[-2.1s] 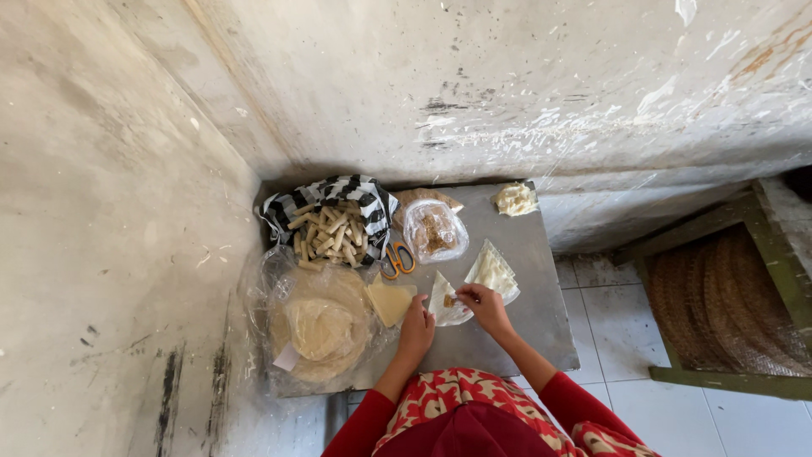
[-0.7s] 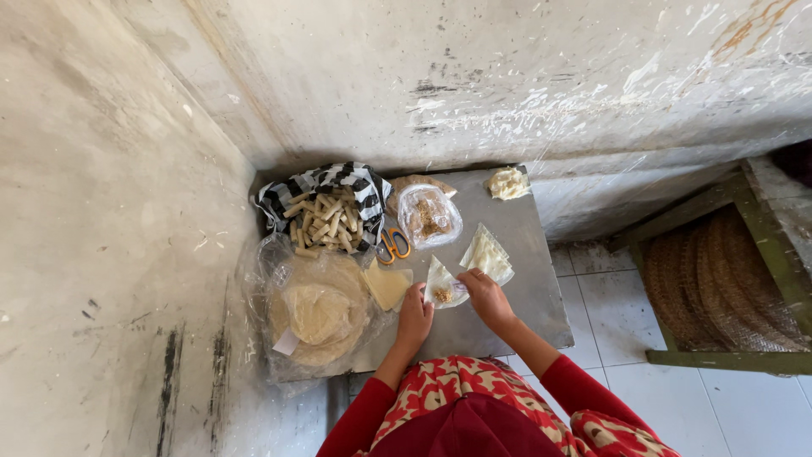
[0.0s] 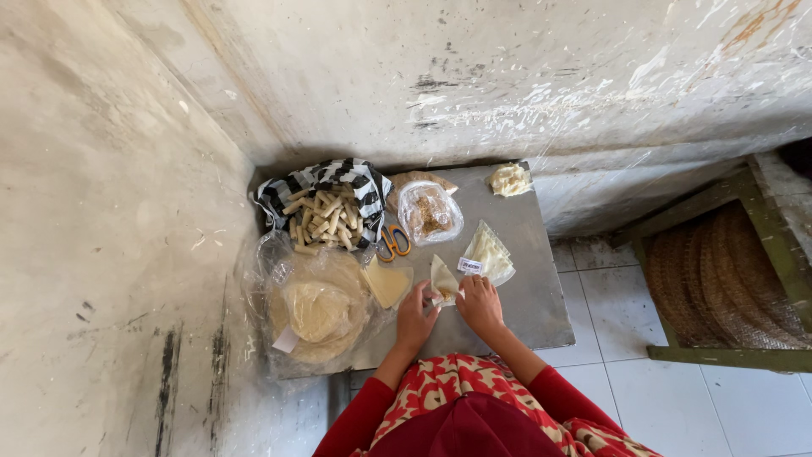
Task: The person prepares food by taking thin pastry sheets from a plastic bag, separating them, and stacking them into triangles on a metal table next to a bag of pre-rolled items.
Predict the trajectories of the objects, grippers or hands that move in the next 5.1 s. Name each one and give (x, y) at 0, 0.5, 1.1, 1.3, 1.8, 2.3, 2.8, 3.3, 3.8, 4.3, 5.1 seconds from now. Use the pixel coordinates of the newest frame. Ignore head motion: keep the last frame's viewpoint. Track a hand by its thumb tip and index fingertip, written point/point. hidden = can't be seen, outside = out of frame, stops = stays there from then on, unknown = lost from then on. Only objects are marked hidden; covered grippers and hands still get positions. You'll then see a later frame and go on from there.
triangular pastry wrapper: (443, 283) (442, 283) (440, 282) (440, 282) (437, 276) (437, 274) (438, 273) (437, 273) (438, 282) (437, 285) (441, 265)
left hand: (438, 309)/(429, 282) (437, 310)/(427, 283) (433, 298)/(428, 282) (432, 296)/(426, 281) (439, 296)/(423, 276) (435, 287)/(433, 283) (436, 284)/(430, 282) (435, 289)/(433, 285) (433, 291)/(429, 290) (417, 279)/(407, 267) (436, 270)/(435, 262)
right hand: (458, 296)/(463, 288) (454, 289)/(461, 275) (447, 301)/(446, 292) (443, 308)/(442, 295) (445, 291)/(442, 284) (447, 287)/(446, 279) (446, 285)/(446, 281) (445, 290)/(445, 283) (447, 289)/(446, 288) (453, 308)/(444, 285) (490, 281)/(487, 273)

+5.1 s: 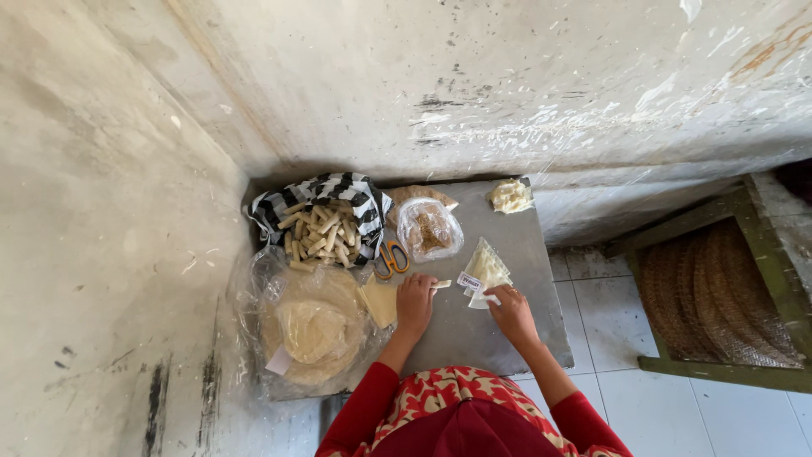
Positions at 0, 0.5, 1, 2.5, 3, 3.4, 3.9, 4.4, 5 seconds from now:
triangular pastry wrapper: (440, 284) (320, 257) hidden hidden hidden hidden hidden hidden hidden
triangular pastry wrapper: (483, 293) (486, 287) (486, 279) (439, 293) stops
small white printed paper scoop: (469, 282) (469, 282) (469, 282) (405, 273) (425, 264) (433, 241) (428, 231) (438, 231) (453, 292)
left hand: (434, 289)/(434, 281) (326, 255)/(323, 253) (359, 248)/(357, 240) (404, 277)/(394, 275) (415, 281)/(408, 268) (415, 284)/(405, 268) (413, 285)/(406, 270) (414, 285)/(408, 273) (422, 304)/(414, 293)
right hand: (490, 302)/(487, 293) (485, 311)/(484, 304) (489, 300)/(491, 296) (435, 306)/(431, 296) (437, 265)/(439, 259) (441, 243)/(444, 240) (431, 237)/(433, 233) (437, 231)/(440, 228) (454, 294)/(454, 289)

